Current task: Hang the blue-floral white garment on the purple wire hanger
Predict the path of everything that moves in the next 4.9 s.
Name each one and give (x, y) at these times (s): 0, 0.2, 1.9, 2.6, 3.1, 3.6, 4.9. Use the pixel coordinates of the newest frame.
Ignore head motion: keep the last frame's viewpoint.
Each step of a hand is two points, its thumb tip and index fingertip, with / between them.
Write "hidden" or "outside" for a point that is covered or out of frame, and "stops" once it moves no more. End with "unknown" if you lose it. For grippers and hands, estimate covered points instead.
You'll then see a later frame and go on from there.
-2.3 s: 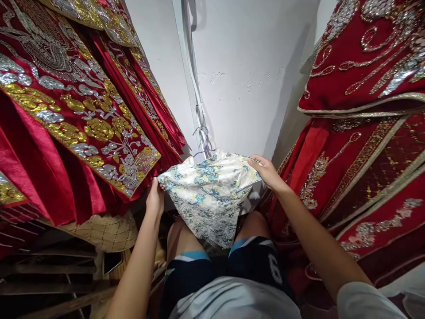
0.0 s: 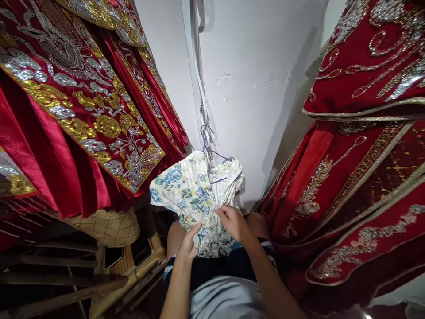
blue-floral white garment: (201, 199) (203, 196) (211, 190) (226, 203) (224, 223) (204, 208) (215, 201)
left hand: (198, 223)/(204, 218) (200, 217)/(201, 212) (164, 188)/(165, 195) (213, 197)/(214, 200) (216, 220)/(219, 225) unknown
right hand: (217, 210)/(226, 220) (222, 208)/(227, 220) (216, 200)/(214, 208) (229, 200)/(226, 208) (222, 193)/(221, 194) (221, 175)/(224, 180) (246, 166)/(249, 167)

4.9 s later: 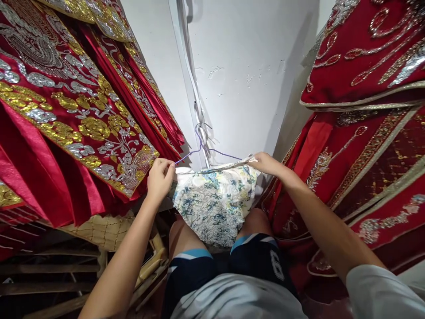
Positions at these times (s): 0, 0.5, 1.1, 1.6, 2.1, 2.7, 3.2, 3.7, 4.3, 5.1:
blue-floral white garment: (214, 199) (219, 194) (213, 193) (212, 194) (211, 195) (208, 194) (204, 193) (202, 192) (205, 189) (210, 186)
purple wire hanger: (206, 159) (200, 155) (201, 152) (209, 153) (216, 154) (204, 164) stops

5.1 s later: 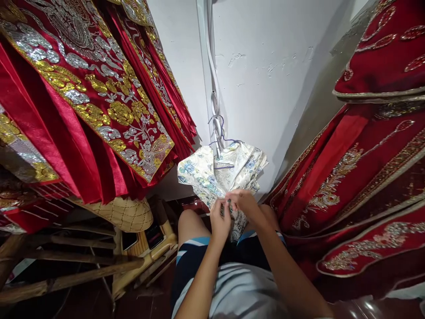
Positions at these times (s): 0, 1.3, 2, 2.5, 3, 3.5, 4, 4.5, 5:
blue-floral white garment: (224, 177) (224, 184) (238, 178) (243, 185) (245, 215) (223, 207) (223, 199) stops
purple wire hanger: (221, 153) (221, 153) (221, 153) (221, 153) (221, 153) (221, 153) (221, 153) (221, 153) (238, 153)
left hand: (226, 203)/(229, 206) (194, 148)/(197, 157) (211, 191)/(213, 191) (219, 185)/(222, 198) (243, 201)/(244, 212) (198, 208)/(193, 214) (195, 182)/(185, 190) (194, 184)/(179, 188) (193, 168)/(193, 156)
right hand: (225, 191)/(230, 199) (228, 182)/(231, 188) (243, 191)/(246, 199) (240, 195)/(236, 196) (245, 219)/(247, 218) (239, 179)/(233, 160) (247, 171)/(251, 174) (244, 175)/(248, 177) (241, 176)/(246, 179)

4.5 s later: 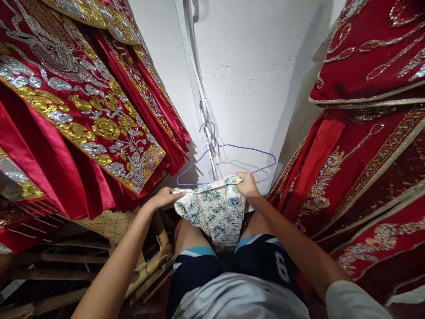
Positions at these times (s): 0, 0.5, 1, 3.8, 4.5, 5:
blue-floral white garment: (214, 209) (212, 209) (217, 204) hidden (205, 200) (208, 199)
purple wire hanger: (224, 162) (222, 164) (220, 161) hidden (208, 161) (208, 161)
left hand: (187, 194)/(172, 199) (184, 178)/(184, 166) (197, 165)/(198, 168) unknown
right hand: (236, 182)/(240, 184) (233, 183)/(238, 186) (245, 173)/(257, 149) (225, 219)/(216, 215) (222, 204)/(227, 217) (224, 205)/(224, 218)

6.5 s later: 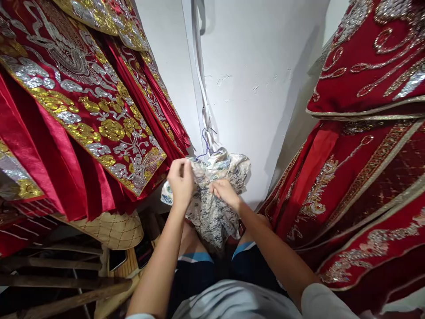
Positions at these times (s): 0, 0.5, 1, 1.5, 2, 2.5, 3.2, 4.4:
blue-floral white garment: (212, 193) (221, 199) (229, 225) (221, 218) (210, 216) (210, 213) (228, 220) (206, 207)
purple wire hanger: (209, 153) (209, 153) (209, 153) (209, 153) (209, 153) (221, 167) (220, 171) (223, 168)
right hand: (212, 184)/(212, 192) (223, 208)/(222, 219) (220, 221)/(219, 222) (226, 186)/(220, 174) (230, 184)/(229, 187) (231, 190)/(230, 192) (234, 190)/(235, 190) (232, 192)/(229, 192)

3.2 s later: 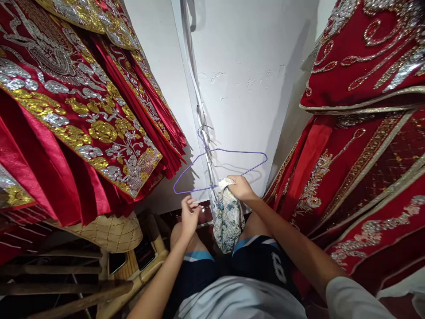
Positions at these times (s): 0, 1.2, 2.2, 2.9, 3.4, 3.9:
blue-floral white garment: (226, 217) (204, 206) (212, 198) (215, 197) (216, 202) (216, 202)
purple wire hanger: (216, 168) (220, 166) (204, 157) (205, 155) (205, 159) (205, 163)
left hand: (201, 206)/(194, 196) (193, 174)/(194, 170) (167, 173)/(167, 173) (167, 178)/(173, 178) (186, 195)/(183, 207) (188, 197)/(182, 209)
right hand: (231, 187)/(232, 187) (230, 189)/(227, 189) (240, 175)/(254, 184) (250, 150)/(233, 158) unknown

